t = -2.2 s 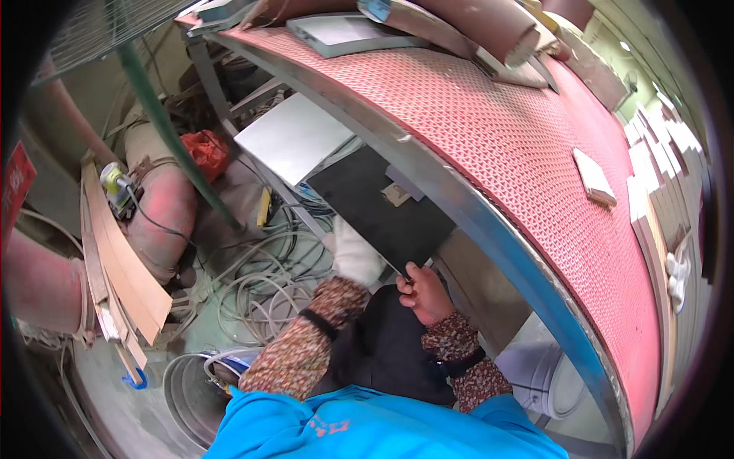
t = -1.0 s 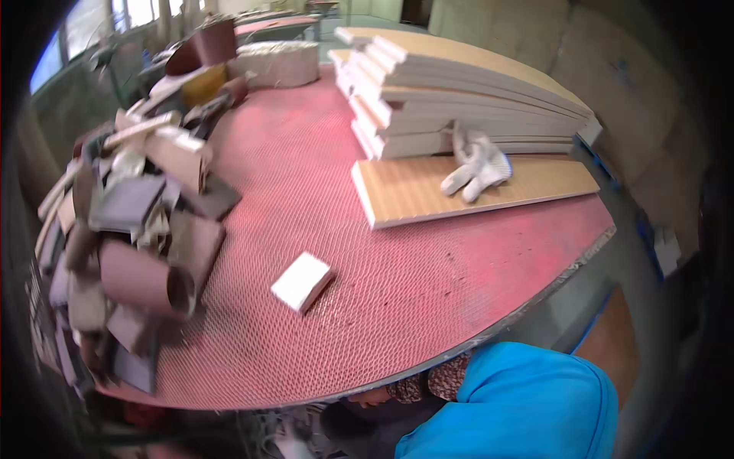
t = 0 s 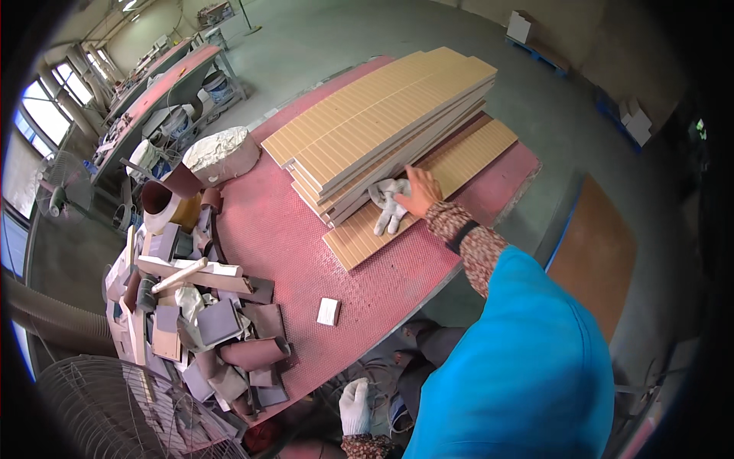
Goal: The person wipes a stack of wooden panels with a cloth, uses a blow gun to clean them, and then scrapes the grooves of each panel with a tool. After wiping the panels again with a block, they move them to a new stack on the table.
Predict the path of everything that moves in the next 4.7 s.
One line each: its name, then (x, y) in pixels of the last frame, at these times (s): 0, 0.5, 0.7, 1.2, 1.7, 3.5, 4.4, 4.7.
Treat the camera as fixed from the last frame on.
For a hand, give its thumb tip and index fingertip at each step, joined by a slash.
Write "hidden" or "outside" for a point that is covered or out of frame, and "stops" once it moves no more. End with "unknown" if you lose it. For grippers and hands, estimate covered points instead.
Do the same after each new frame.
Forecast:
white work glove with blue cuff: (390, 203) (385, 316) (413, 305) (454, 242) (440, 204) (423, 228) hidden hidden
left hand: (361, 385)/(365, 382) (368, 343)/(349, 335) (404, 311)/(401, 303) (427, 264)/(410, 266) (454, 208)/(454, 222) (452, 230)/(444, 229) (460, 213)/(444, 199) (447, 207)/(440, 202)
right hand: (401, 190)/(410, 169) (394, 316)/(384, 305) (419, 311)/(398, 296) (465, 234)/(457, 236) (451, 221)/(441, 222) (428, 210)/(429, 222) (422, 188)/(397, 205) (418, 207)/(410, 218)

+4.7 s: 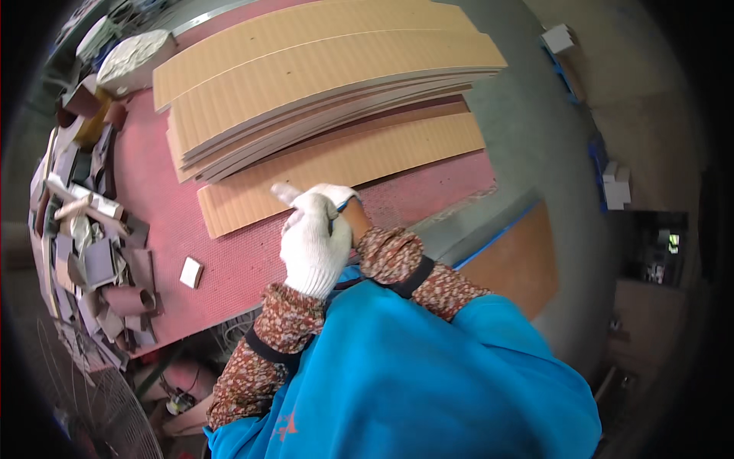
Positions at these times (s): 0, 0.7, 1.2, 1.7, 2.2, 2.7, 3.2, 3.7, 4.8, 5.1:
long grooved wooden panel: (346, 162) (346, 162) (346, 162) (346, 162) (356, 163) (356, 165) (340, 61) (523, 155) stops
left hand: (336, 218)/(329, 210) (368, 246)/(375, 232) (379, 243)/(382, 228) (207, 216)/(187, 221) (218, 230)/(211, 232) (178, 238)/(164, 221) (162, 138)/(162, 135) (221, 327)/(227, 325) (304, 387)/(300, 383) (319, 392)/(316, 392)
right hand: (306, 198)/(297, 204) (297, 191)/(288, 206) (320, 228)/(317, 216) (466, 133)/(482, 136) (467, 133)/(478, 140) (507, 132)/(498, 136) (499, 61)/(492, 65) (412, 132)/(417, 150) (383, 323)/(398, 300) (409, 335)/(424, 317)

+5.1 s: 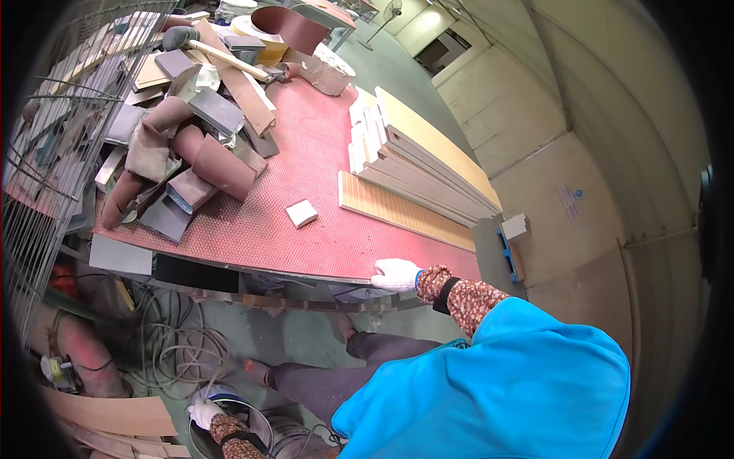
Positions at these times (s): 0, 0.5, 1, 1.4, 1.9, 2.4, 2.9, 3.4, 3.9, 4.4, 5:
yellow blow gun with air hose: hidden hidden (474, 290) (475, 263) (453, 220) (459, 217) (471, 228) (501, 239) (479, 221) (430, 212) (482, 239)
left hand: (210, 405)/(206, 405) (214, 417)/(218, 425) (484, 364)/(482, 374) (521, 352)/(508, 358) (414, 192)/(392, 195) (374, 132)/(363, 128) (373, 133)/(370, 132) (373, 132)/(371, 132) (371, 132)/(368, 130) (370, 132)/(366, 129) (366, 141)/(346, 138)
right hand: (371, 280)/(381, 276) (359, 286)/(367, 284) (397, 332)/(382, 351) (448, 288)/(433, 279) (451, 234)/(446, 227) (456, 226)/(452, 236) (468, 236)/(467, 241) (491, 237)/(487, 246) (474, 227)/(471, 237) (437, 225)/(441, 225) (472, 241)/(475, 243)

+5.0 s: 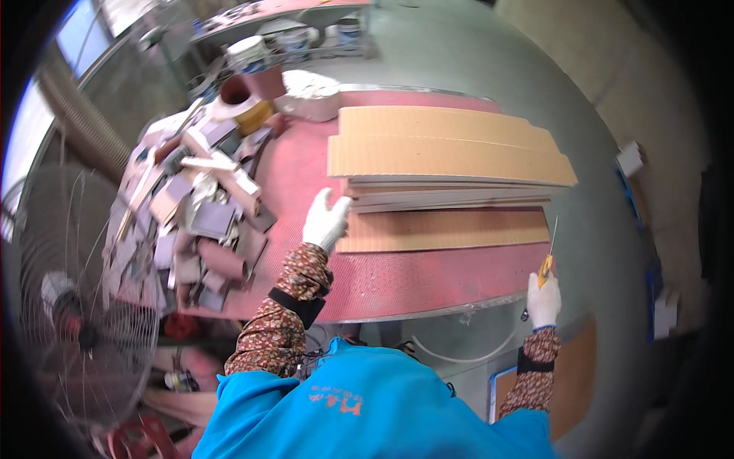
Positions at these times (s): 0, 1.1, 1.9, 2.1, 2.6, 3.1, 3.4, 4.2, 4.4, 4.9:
long grooved wooden panel: (461, 161) (461, 161) (461, 161) (461, 161) (405, 119) (386, 90) (378, 101) stops
yellow blow gun with air hose: (546, 269) (285, 375) hidden hidden hidden hidden hidden hidden hidden hidden
left hand: (350, 202)/(340, 194) (300, 373)/(305, 368) (268, 322)/(278, 321) (264, 242)/(269, 240) (297, 134)/(285, 139) (308, 130)/(302, 134) (300, 132)/(297, 133) (303, 130)/(299, 133) (303, 130)/(299, 133) (297, 134)/(295, 136)
right hand: (529, 275)/(538, 272) (367, 258)/(361, 245) (403, 223)/(407, 214) (442, 175)/(448, 174) (500, 125)/(510, 128) (505, 131)/(512, 141) (510, 136)/(506, 146) stops

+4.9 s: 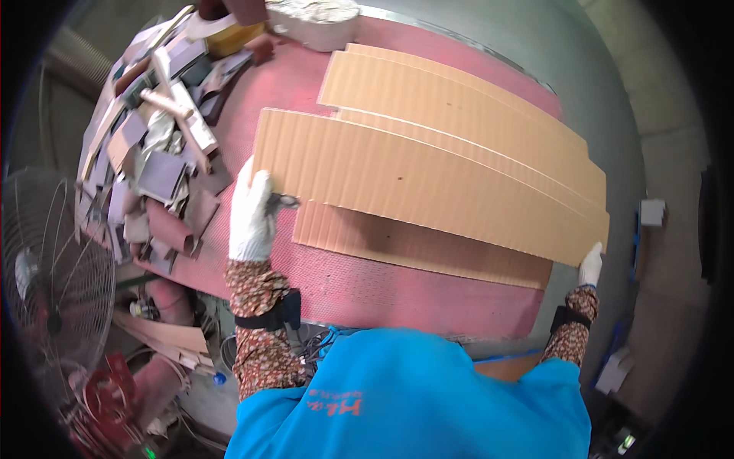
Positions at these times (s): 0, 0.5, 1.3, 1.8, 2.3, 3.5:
long grooved wooden panel: (453, 188) (449, 197) (459, 199) (451, 196) (472, 188) (487, 149)
left hand: (263, 171)/(270, 151) (260, 172)/(267, 156) (240, 171)/(246, 158) (229, 172)/(238, 157) (237, 164)/(247, 157) (240, 152)/(249, 145)
right hand: (599, 242)/(588, 247) (599, 247)/(586, 251) (597, 244)/(586, 250) (596, 241)/(583, 248) (620, 244)/(603, 258) (665, 235)/(650, 243)

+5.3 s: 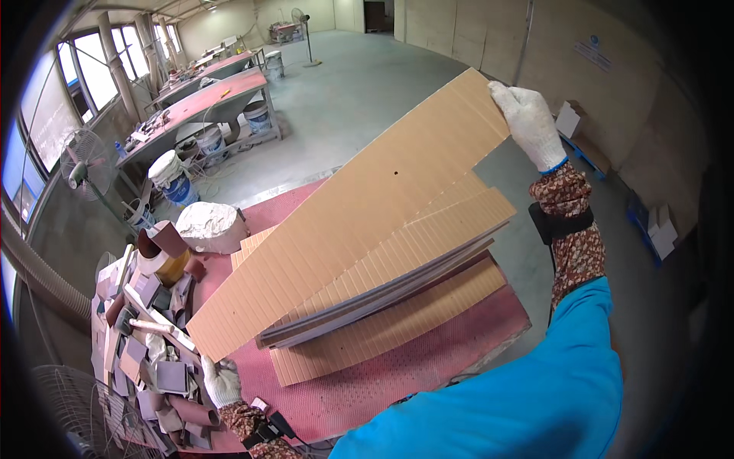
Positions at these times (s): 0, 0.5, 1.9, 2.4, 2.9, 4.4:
long grooved wooden panel: (327, 224) (333, 226) (325, 242) (330, 246) (256, 271) (260, 298)
left hand: (200, 357)/(205, 349) (200, 357)/(205, 349) (196, 363)/(201, 354) (195, 367)/(200, 357) (158, 400)/(160, 386) (250, 452)/(240, 434)
right hand: (494, 83)/(501, 113) (495, 89)/(497, 112) (494, 98)/(494, 113) (495, 104)/(497, 123) (451, 99)/(452, 118) (337, 117)/(321, 120)

